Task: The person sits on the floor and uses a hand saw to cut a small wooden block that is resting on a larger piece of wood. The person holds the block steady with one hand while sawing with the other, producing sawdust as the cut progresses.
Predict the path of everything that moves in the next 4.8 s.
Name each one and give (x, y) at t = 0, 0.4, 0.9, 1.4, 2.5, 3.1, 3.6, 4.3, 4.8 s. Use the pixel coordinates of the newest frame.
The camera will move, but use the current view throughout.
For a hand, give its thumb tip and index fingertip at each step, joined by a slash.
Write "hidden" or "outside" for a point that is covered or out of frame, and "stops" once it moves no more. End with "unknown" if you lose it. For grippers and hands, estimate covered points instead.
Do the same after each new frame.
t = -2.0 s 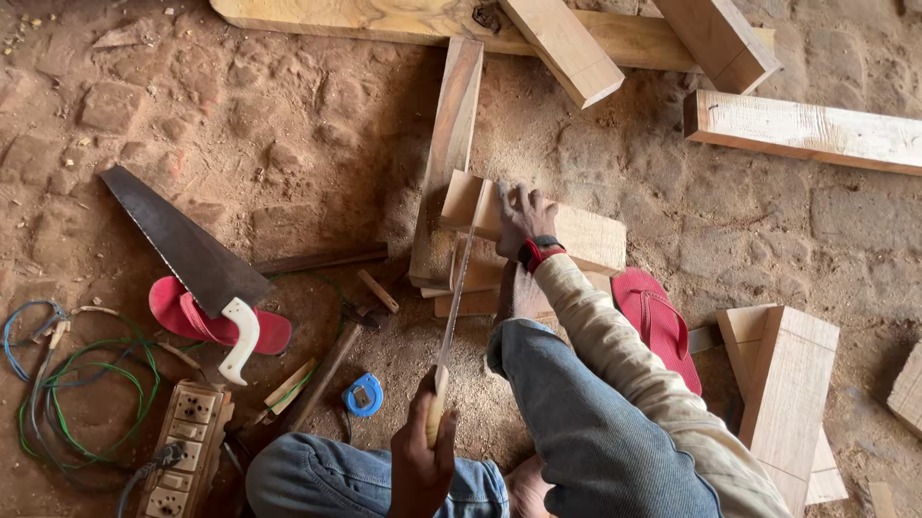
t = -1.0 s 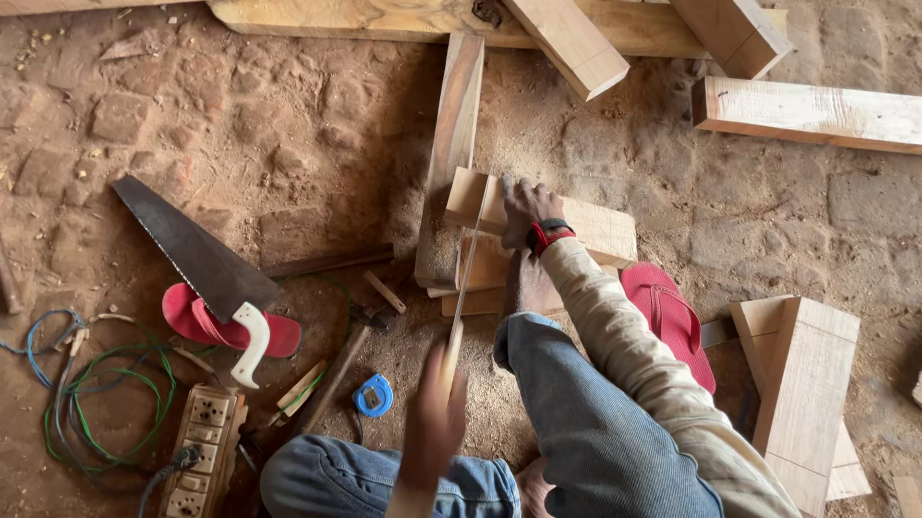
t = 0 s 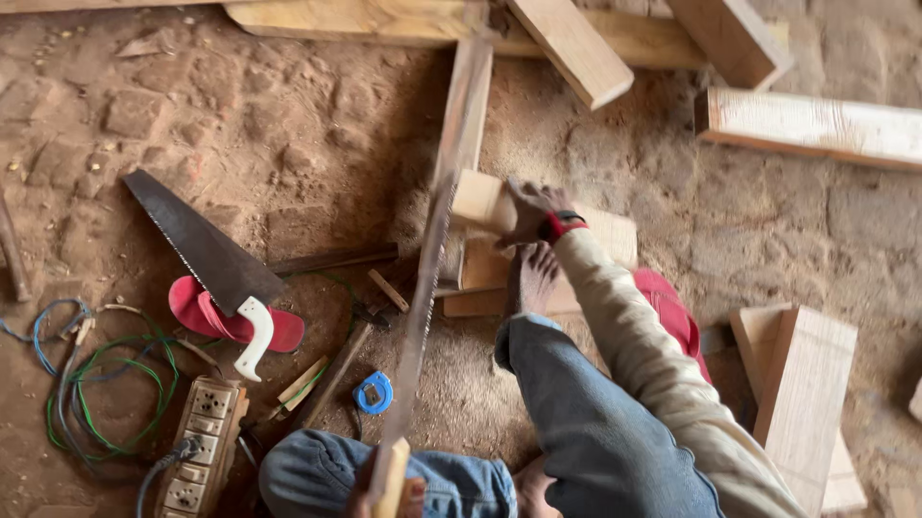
narrow hand saw with yellowish wooden handle: (426, 288) (392, 297) (363, 296) (396, 310) (460, 286) (468, 272) (477, 239) (479, 249) (481, 200)
short wooden block with pencil lines: (545, 220) (542, 224) (616, 127) (559, 227) (549, 240) stops
left hand: (413, 453)/(383, 420) (408, 437)/(370, 416) (409, 429)/(369, 407) (427, 432)/(393, 403) (460, 402)/(446, 371) (461, 368)/(453, 352) (476, 312)/(472, 308) (476, 319)/(477, 316) (483, 272)/(473, 255)
right hand: (503, 244)/(513, 180) (537, 230)/(561, 200) (608, 143)/(624, 140) (562, 225)/(558, 237) (495, 266)/(501, 193) (492, 267)/(498, 195) (494, 267)/(495, 197) stops

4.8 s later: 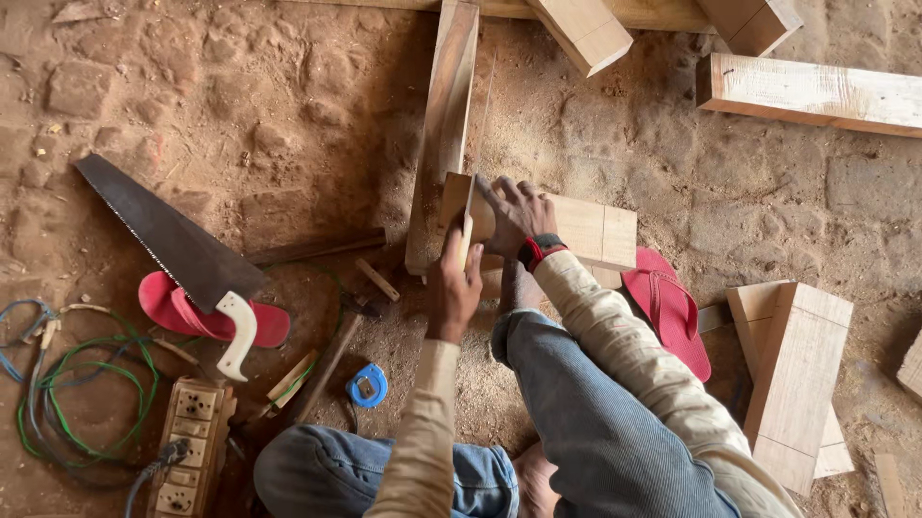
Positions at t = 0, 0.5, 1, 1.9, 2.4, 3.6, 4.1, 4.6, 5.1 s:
narrow hand saw with yellowish wooden handle: (473, 180) (459, 280) (471, 179) (462, 219) (471, 183) (447, 287) (460, 229) (472, 179) (445, 294)
left hand: (476, 256)/(465, 238) (459, 388)/(442, 357) (475, 245)/(461, 221) (460, 306)/(454, 289) (471, 256)/(462, 237) (435, 403)/(417, 369) (455, 322)/(445, 295) (469, 261)/(463, 251) (434, 416)/(413, 382)
right hand: (481, 249)/(479, 178) (483, 248)/(481, 176) (483, 244)/(484, 171) (487, 236)/(486, 169) (495, 223)/(487, 170) (492, 219)/(488, 164) (490, 229)/(489, 168) (490, 224)/(487, 164) (510, 218)/(492, 168)

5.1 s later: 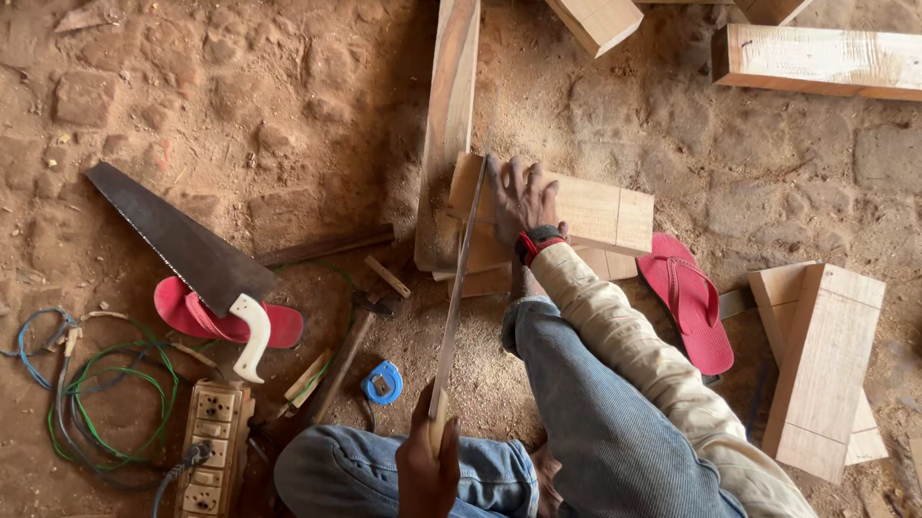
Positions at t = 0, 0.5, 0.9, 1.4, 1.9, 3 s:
narrow hand saw with yellowish wooden handle: (457, 288) (469, 214) (466, 230) (456, 277) (479, 174) (458, 277)
left hand: (451, 411)/(429, 378) (467, 314)/(456, 290) (464, 334)/(457, 316) (454, 395)/(431, 362) (479, 261)/(470, 254) (451, 388)/(433, 355)
right hand: (521, 207)/(500, 158) (508, 197)/(499, 153) (502, 219)/(494, 157) (500, 224)/(496, 158) (499, 218)/(495, 156) (509, 204)/(497, 155)

